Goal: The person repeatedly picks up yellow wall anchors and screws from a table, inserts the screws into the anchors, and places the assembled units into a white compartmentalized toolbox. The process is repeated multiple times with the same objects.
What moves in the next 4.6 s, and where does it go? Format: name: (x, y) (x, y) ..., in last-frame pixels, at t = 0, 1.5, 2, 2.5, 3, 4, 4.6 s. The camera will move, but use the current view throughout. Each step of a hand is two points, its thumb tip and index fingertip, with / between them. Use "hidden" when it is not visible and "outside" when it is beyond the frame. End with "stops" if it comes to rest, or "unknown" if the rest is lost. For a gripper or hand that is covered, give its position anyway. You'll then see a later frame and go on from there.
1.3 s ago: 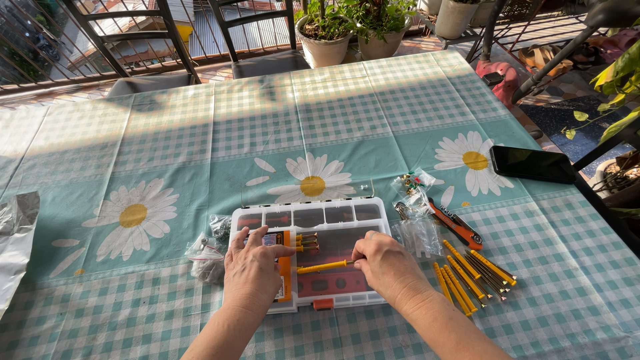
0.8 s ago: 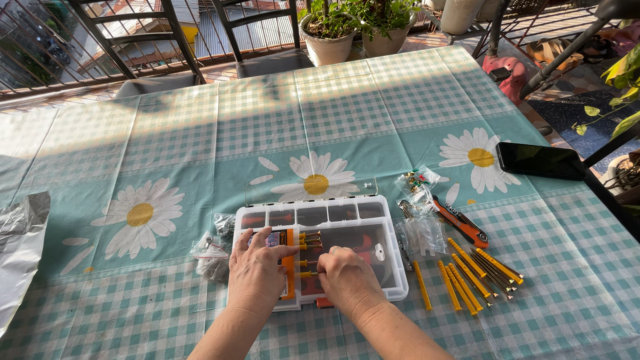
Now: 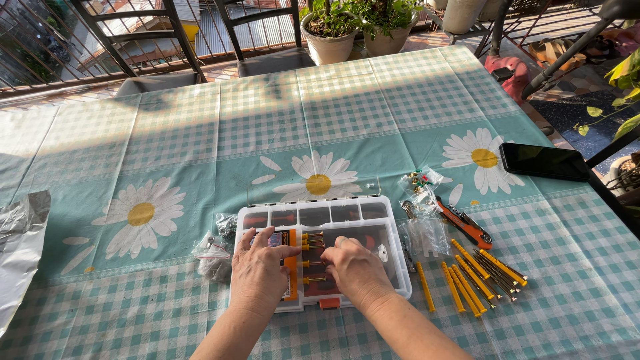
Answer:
yellow plastic wall anchor: (453, 287) (453, 287) (453, 287) (448, 275) (440, 269) (392, 235) (390, 240)
long metal screw: hidden hidden hidden hidden (497, 283) (440, 267) (432, 266)
left hand: (284, 273)/(300, 247) (367, 258)/(383, 245) (445, 280)/(460, 270) (459, 304)/(446, 291) (451, 302)/(447, 284) (409, 241)/(403, 236) (418, 243)/(398, 236)
right hand: (329, 269)/(325, 259) (403, 259)/(401, 252) (498, 285)/(492, 279) (493, 290)/(491, 283) (497, 298)/(501, 297) (461, 289)/(463, 284) (431, 281)/(437, 255)

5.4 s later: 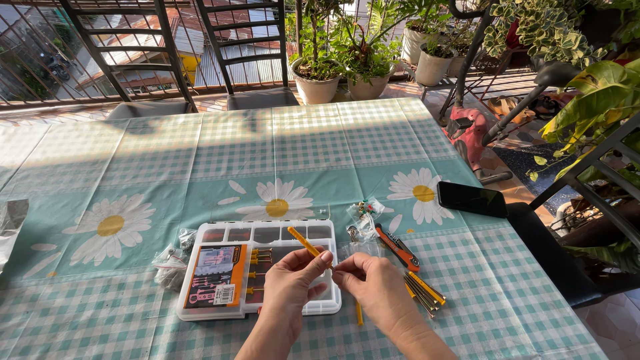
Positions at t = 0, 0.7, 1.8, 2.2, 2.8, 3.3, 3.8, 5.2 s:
long metal screw: (331, 268) (337, 259) (332, 263) (336, 254) (333, 252) (329, 254) (337, 260) (333, 266)
left hand: (328, 254)/(324, 253) (322, 257)/(325, 253) (320, 245)/(323, 244) (323, 241)/(322, 243) (312, 241)/(320, 234) (312, 240)/(318, 242) (321, 243)/(324, 251) (320, 248)/(315, 250)
right hand: (334, 274)/(337, 271) (334, 261)/(347, 265) (331, 270)/(342, 270) (332, 256)/(342, 254) (328, 257)/(338, 261) (327, 259)/(341, 265) (332, 267)/(348, 264) (329, 271)/(342, 270)

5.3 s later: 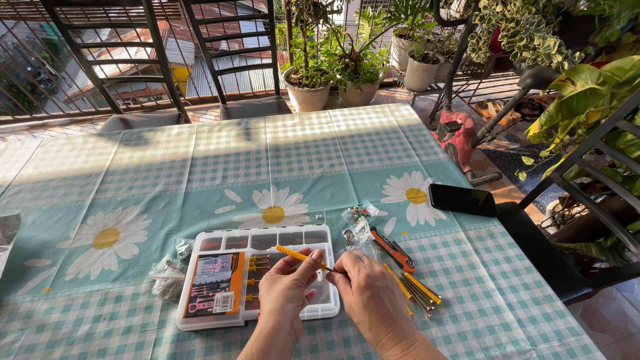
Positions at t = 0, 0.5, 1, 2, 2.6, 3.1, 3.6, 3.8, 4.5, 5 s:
yellow plastic wall anchor: (301, 257) (303, 256) (307, 261) (279, 295) (255, 300) stops
long metal screw: (334, 270) (331, 273) (335, 277) (307, 293) (271, 300) (258, 300) stops
left hand: (319, 254)/(312, 252) (318, 256)/(309, 251) (322, 265)/(324, 267) (244, 262)/(250, 259) (232, 267)/(239, 265) (235, 271)/(241, 270) (235, 271)/(243, 270) (235, 272)/(242, 269) (241, 271)/(248, 269) (302, 269)/(308, 264)
right hand: (329, 274)/(344, 276) (327, 277)/(336, 275) (334, 283)/(343, 290) (310, 297)/(314, 297) (279, 301)/(280, 302) (267, 300)/(266, 300) (265, 300)/(266, 295) (266, 298)/(269, 288) (268, 298)/(269, 289) (308, 283)/(311, 284)

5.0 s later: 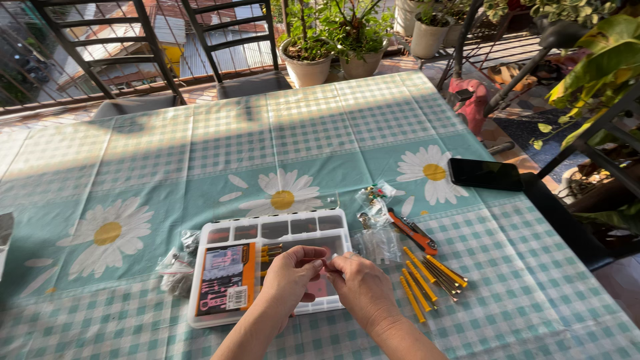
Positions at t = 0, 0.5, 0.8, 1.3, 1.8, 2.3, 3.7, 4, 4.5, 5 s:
yellow plastic wall anchor: (412, 298) (412, 298) (412, 298) (413, 288) (415, 278) (348, 251) (351, 257) (355, 256) (350, 255) (345, 257)
long metal screw: hidden hidden hidden hidden (433, 299) (393, 288) (375, 286) (378, 286) (379, 284) (379, 277)
left hand: (320, 260)/(326, 254) (414, 286)/(420, 280) (418, 294)/(424, 291) (414, 295)/(413, 291) (413, 289)/(405, 278) (343, 247)/(346, 248) (360, 260)/(358, 260) (364, 261)/(363, 259) (370, 261)/(357, 265) (359, 268)/(356, 260)
right hand: (328, 275)/(331, 275) (442, 296)/(437, 294) (438, 299)/(438, 293) (438, 296)/(437, 293) (443, 317)/(439, 299) (416, 310)/(403, 295) (382, 293)/(383, 299) (385, 292)/(383, 305) (375, 299)/(391, 296) (387, 284)/(389, 290)

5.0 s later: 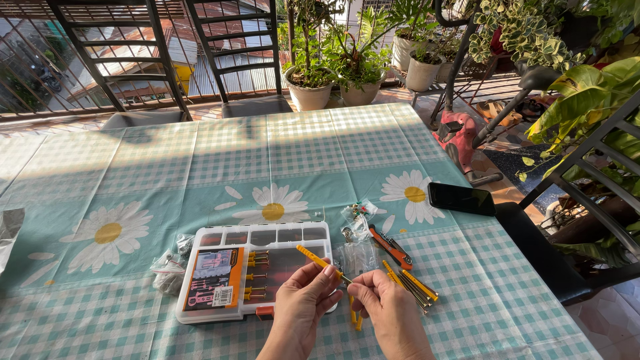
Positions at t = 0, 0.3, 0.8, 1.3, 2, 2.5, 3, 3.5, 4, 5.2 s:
yellow plastic wall anchor: (318, 261) (321, 255) (310, 258) (314, 259) (308, 260) (308, 257) (309, 261) (305, 264) (311, 265) (300, 283)
long metal screw: (346, 280) (346, 277) (341, 278) (339, 281) (337, 281) (337, 281) (341, 284) (337, 281) (335, 285) (327, 296)
left hand: (329, 271)/(329, 265) (325, 271)/(335, 257) (328, 263)/(326, 269) (329, 268)/(333, 265) (330, 266)/(337, 271) (329, 265)/(330, 271) (330, 269)/(331, 270) (330, 266)/(329, 282) (330, 272)/(336, 278) (312, 288)/(318, 285)
right hand: (353, 286)/(355, 292) (351, 278)/(355, 296) (345, 286)/(356, 283) (347, 282)/(348, 301) (341, 282)/(335, 303) (340, 285)/(343, 286) (340, 289)/(349, 287) (340, 286)/(348, 280) (339, 286)/(342, 305) (323, 300)/(332, 300)

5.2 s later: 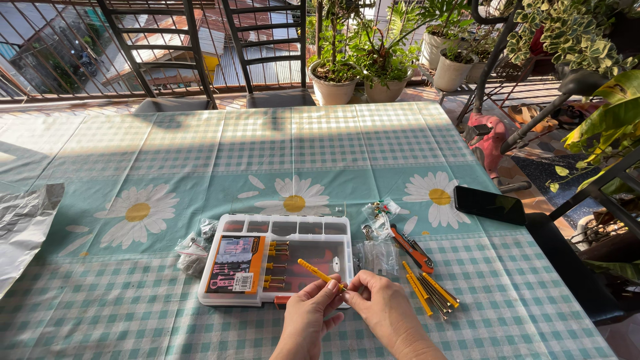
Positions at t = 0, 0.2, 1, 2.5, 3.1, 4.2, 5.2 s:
yellow plastic wall anchor: (320, 275) (310, 279) (278, 269) (284, 267) (284, 257) (282, 263) (280, 261)
long metal screw: (347, 290) (344, 291) (294, 271) (299, 266) (307, 259) (289, 263) (289, 261)
left hand: (332, 281)/(337, 279) (324, 285)/(331, 285) (227, 262)/(236, 253) (267, 264)/(276, 259) (259, 241)/(263, 239) (272, 265)/(274, 259) (268, 262)/(274, 263)
right hand: (344, 294)/(352, 294) (342, 296)/(347, 295) (297, 274)/(301, 272) (304, 268)/(306, 264) (312, 260)/(316, 259) (290, 264)/(294, 261) (294, 263)/(297, 260)

